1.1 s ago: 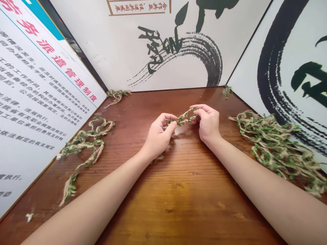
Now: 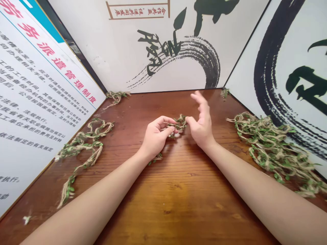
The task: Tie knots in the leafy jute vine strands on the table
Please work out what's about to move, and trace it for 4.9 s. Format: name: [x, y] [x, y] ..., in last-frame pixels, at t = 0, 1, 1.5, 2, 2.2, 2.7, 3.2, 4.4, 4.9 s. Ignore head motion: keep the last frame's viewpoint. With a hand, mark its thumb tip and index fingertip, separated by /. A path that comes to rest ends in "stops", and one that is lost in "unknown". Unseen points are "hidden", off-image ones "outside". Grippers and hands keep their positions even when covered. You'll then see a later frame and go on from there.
left hand: [177, 127]/[175, 124] [175, 126]/[174, 124] [174, 126]/[172, 125] [170, 129]/[171, 120] [170, 129]/[172, 121] [171, 129]/[171, 121] [171, 129]/[171, 121] [173, 130]/[169, 116] [174, 124]/[170, 137]
right hand: [189, 118]/[188, 100] [189, 113]/[187, 111] [175, 127]/[167, 115] [176, 124]/[176, 125] [176, 124]/[176, 123] [176, 122]/[179, 122] [179, 120]/[181, 120] [174, 126]/[169, 128] [177, 120]/[176, 122]

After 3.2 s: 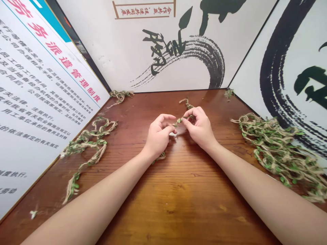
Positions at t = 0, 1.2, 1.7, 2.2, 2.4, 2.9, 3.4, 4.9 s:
left hand: [175, 129]/[175, 120] [176, 129]/[172, 115] [178, 124]/[173, 137] [169, 118]/[171, 125] [172, 118]/[175, 119] [180, 124]/[174, 124] [179, 121]/[177, 121] [179, 125]/[177, 125]
right hand: [183, 119]/[185, 120] [177, 125]/[173, 127] [181, 120]/[180, 121] [178, 123]/[177, 123] [177, 123]/[176, 123] [175, 125]/[175, 127] [177, 122]/[174, 124] [172, 125]/[177, 123]

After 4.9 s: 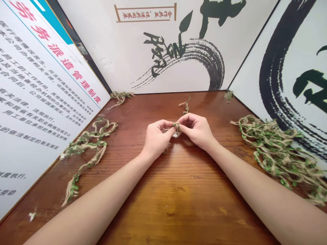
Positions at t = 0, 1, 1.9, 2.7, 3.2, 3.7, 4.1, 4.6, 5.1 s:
left hand: [179, 127]/[177, 127] [178, 125]/[173, 126] [182, 129]/[173, 128] [181, 128]/[173, 129] [179, 129]/[174, 126] [179, 126]/[174, 124] [181, 127]/[177, 126] [182, 134]/[178, 126] [179, 128]/[174, 126]
right hand: [173, 127]/[177, 125] [174, 128]/[175, 128] [178, 128]/[177, 122] [180, 130]/[177, 130] [180, 120]/[183, 121] [183, 119]/[185, 119] [179, 126]/[177, 127] [180, 120]/[180, 121] [182, 119]/[181, 120]

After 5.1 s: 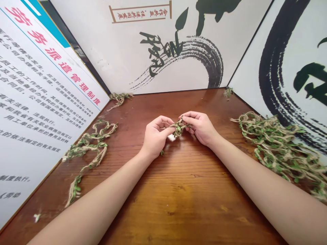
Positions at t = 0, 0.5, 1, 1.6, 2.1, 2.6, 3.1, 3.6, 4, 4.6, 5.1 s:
left hand: [178, 127]/[173, 126] [176, 129]/[176, 122] [177, 127]/[174, 126] [174, 127]/[173, 126] [176, 124]/[177, 122] [176, 133]/[181, 126] [182, 139]/[182, 124] [181, 130]/[181, 125] [179, 132]/[180, 127] [178, 126]/[176, 124] [177, 126]/[175, 124]
right hand: [181, 118]/[180, 119] [184, 115]/[184, 116] [177, 126]/[174, 123] [177, 122]/[177, 122] [178, 122]/[179, 121] [178, 119]/[180, 120] [185, 113]/[187, 114] [187, 112]/[188, 112] [187, 111]/[189, 112] [189, 114]/[191, 103] [176, 127]/[174, 127]

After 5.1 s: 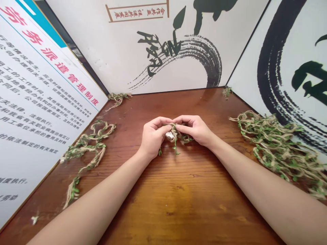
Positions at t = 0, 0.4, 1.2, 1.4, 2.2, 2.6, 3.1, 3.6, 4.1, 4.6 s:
leafy jute vine strand: [176, 134] [175, 135] [179, 135] [180, 132] [182, 129] [175, 126] [174, 124] [175, 124] [177, 122] [179, 121]
right hand: [174, 127]/[172, 126] [172, 126]/[174, 128] [177, 120]/[179, 123] [181, 117]/[181, 120] [195, 114]/[202, 96] [173, 129]/[167, 121] [177, 124]/[174, 124] [175, 124]/[174, 124] [179, 119]/[180, 119] [183, 117]/[183, 118]

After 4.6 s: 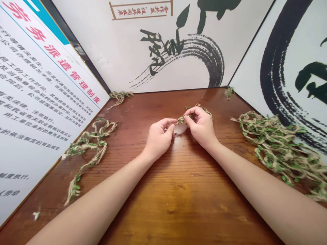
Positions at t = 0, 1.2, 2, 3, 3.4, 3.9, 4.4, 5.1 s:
leafy jute vine strand: [180, 120] [176, 125] [176, 122] [174, 124] [175, 120] stops
left hand: [176, 126]/[179, 123] [175, 123]/[177, 128] [177, 124]/[179, 124] [175, 122]/[167, 115] [177, 120]/[172, 122] [177, 120]/[175, 124] [177, 121]/[176, 124] [180, 125]/[176, 127]
right hand: [184, 117]/[184, 117] [176, 123]/[173, 122] [175, 125]/[174, 124] [174, 124]/[174, 125] [174, 123]/[173, 124] [175, 123]/[176, 124] [173, 123]/[176, 125] [176, 126]/[178, 125]

